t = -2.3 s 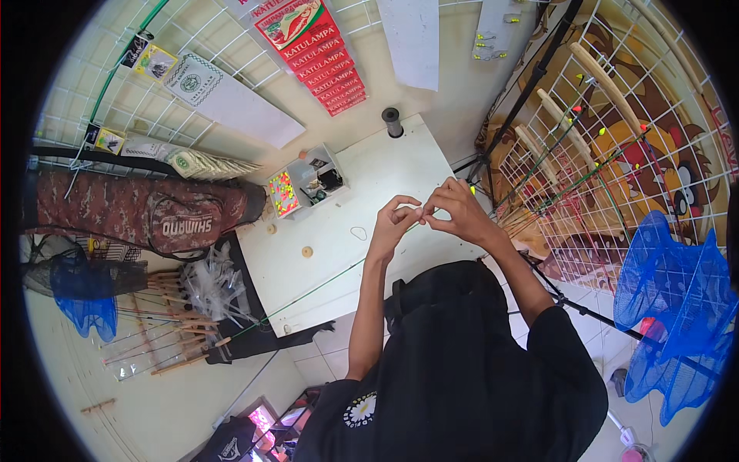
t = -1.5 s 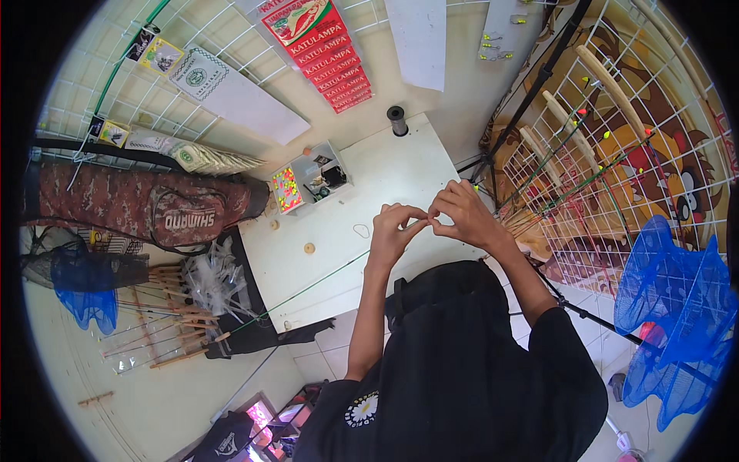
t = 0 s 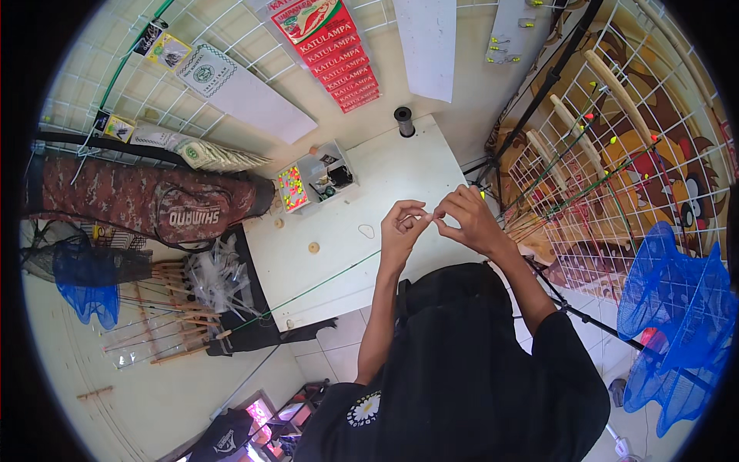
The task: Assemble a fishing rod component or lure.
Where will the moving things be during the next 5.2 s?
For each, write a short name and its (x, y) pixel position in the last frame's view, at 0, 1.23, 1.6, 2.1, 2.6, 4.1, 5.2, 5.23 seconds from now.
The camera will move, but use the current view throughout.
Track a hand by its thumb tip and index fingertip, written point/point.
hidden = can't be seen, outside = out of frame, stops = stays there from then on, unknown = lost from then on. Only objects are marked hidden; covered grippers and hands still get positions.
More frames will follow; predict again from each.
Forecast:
green fishing rod with wooden handle: (348, 269) (347, 266) (343, 259) (317, 269) (276, 282) (209, 215) (161, 211) (162, 209)
left hand: (430, 217)/(423, 205) (422, 227)/(419, 220) (395, 223)/(391, 223) (367, 224)/(364, 224) (324, 234)/(321, 234) (219, 262)/(219, 253) (104, 198)/(110, 182) (106, 196)/(111, 180)
right hand: (439, 223)/(443, 218) (450, 211)/(453, 209) (453, 210)/(454, 203) (409, 201)/(406, 193) (383, 191)/(377, 176) (201, 66)/(216, 31) (198, 224)/(199, 214) (200, 222)/(200, 213)

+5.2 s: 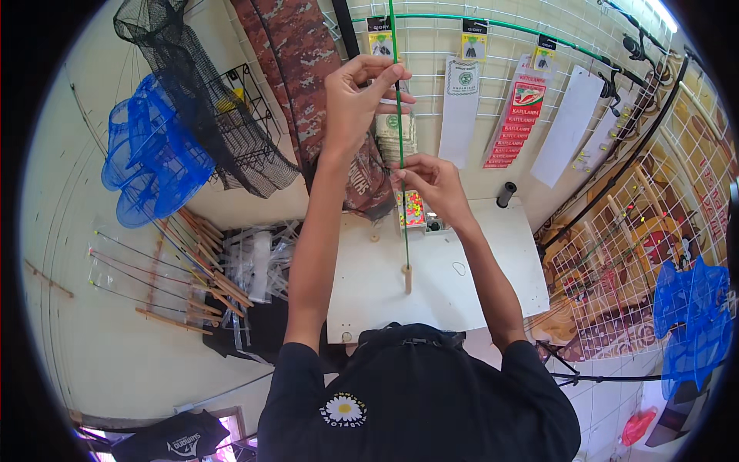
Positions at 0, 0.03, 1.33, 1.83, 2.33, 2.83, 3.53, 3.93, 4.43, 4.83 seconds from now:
green fishing rod with wooden handle: (401, 133) (402, 132) (428, 165) (432, 153) (440, 152) (445, 144) stops
small wooden spool: hidden hidden (409, 273) (366, 288) (366, 286) (366, 286) (366, 286) hidden hidden hidden
left hand: (399, 70)/(399, 68) (400, 70)/(400, 68) (412, 282)/(415, 268) (371, 295)/(368, 286) (385, 241)/(381, 225) (415, 209)/(416, 204) (382, 255)/(381, 253) (376, 284)/(375, 283) (375, 292)/(373, 292) (374, 296)/(372, 296)
right hand: (400, 173)/(395, 168) (402, 173)/(397, 167) (420, 189)/(422, 180) (418, 200)/(420, 193) (421, 216)/(424, 211) (424, 219)/(429, 209) (428, 219)/(430, 213) (429, 219)/(431, 213) (429, 220)/(432, 214) (425, 231)/(427, 221)

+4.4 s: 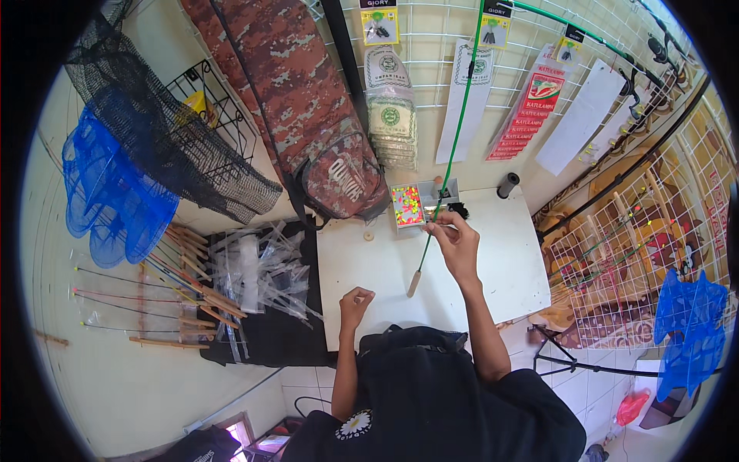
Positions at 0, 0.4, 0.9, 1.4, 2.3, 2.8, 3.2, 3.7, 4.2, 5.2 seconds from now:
green fishing rod with wooden handle: (457, 139) (452, 142) (449, 149) (450, 150) (458, 160) (458, 176) (457, 183) (466, 181) (468, 178) (470, 171)
small wooden spool: hidden hidden hidden (358, 299) (363, 300) (366, 301) (364, 300) (370, 279) (375, 272) (375, 259)
left hand: (372, 295)/(370, 294) (371, 298)/(369, 297) (374, 300)/(371, 300) (371, 303)/(365, 292) (393, 248)/(389, 231) (376, 270)/(369, 256) (371, 302)/(366, 292) (376, 286)/(369, 277) (381, 278)/(375, 269) (374, 268)/(370, 252)
right hand: (432, 226)/(434, 218) (427, 237)/(429, 226) (422, 245)/(424, 238) (422, 246)/(424, 240) (426, 243)/(426, 235) (433, 244)/(429, 231) (442, 249)/(433, 232) (446, 250)/(438, 233) (450, 252)/(445, 231) (396, 285)/(389, 279)

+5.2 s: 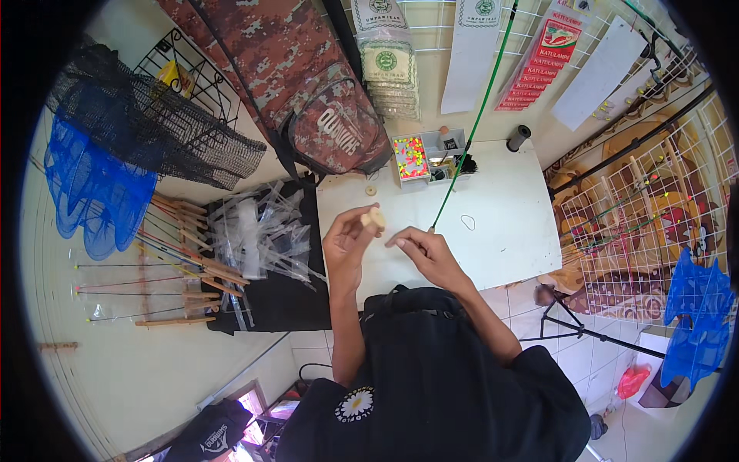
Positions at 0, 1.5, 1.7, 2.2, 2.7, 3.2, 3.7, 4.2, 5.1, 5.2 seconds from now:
small wooden spool: (373, 218) (394, 266) (337, 232) (371, 247) (339, 255) (372, 225) (423, 180) (419, 190) (420, 181) (419, 182)
left hand: (375, 227)/(369, 209) (389, 263)/(397, 248) (315, 237)/(341, 224) (380, 250)/(375, 233) (342, 256)/(344, 249) (427, 175)/(431, 167) (453, 181)/(452, 177) (447, 186)/(450, 185) (442, 167)/(443, 172) (441, 168)/(442, 172)
right hand: (399, 244)/(392, 238) (415, 252)/(416, 250) (415, 258)/(414, 257) (434, 271)/(431, 272) (440, 262)/(445, 261) (412, 288)/(416, 279) (475, 215)/(482, 211) (456, 196)/(461, 185) (468, 218)/(469, 217) (467, 218)/(469, 217)

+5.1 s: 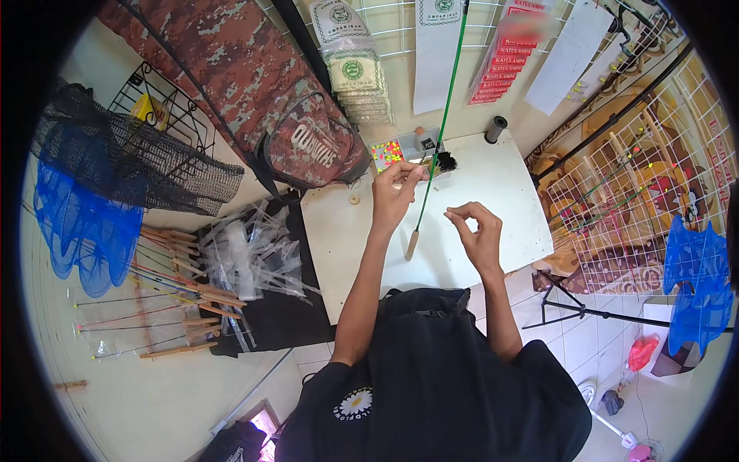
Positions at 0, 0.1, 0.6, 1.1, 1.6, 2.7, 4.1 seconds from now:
small wooden spool: (398, 185) (398, 186) (398, 196) (397, 200) (397, 203) (416, 212) (376, 185)
left hand: (420, 169)/(422, 173) (419, 169)/(421, 173) (421, 180)/(422, 181) (420, 187)/(420, 184) (420, 189)/(418, 182) (427, 193)/(425, 194) (394, 192)/(384, 197)
right hand: (451, 215)/(453, 214) (451, 215)/(452, 214) (447, 208)/(448, 204) (444, 189)/(445, 185) (437, 183)/(440, 178) (417, 219)/(427, 202) (442, 180)/(441, 180)

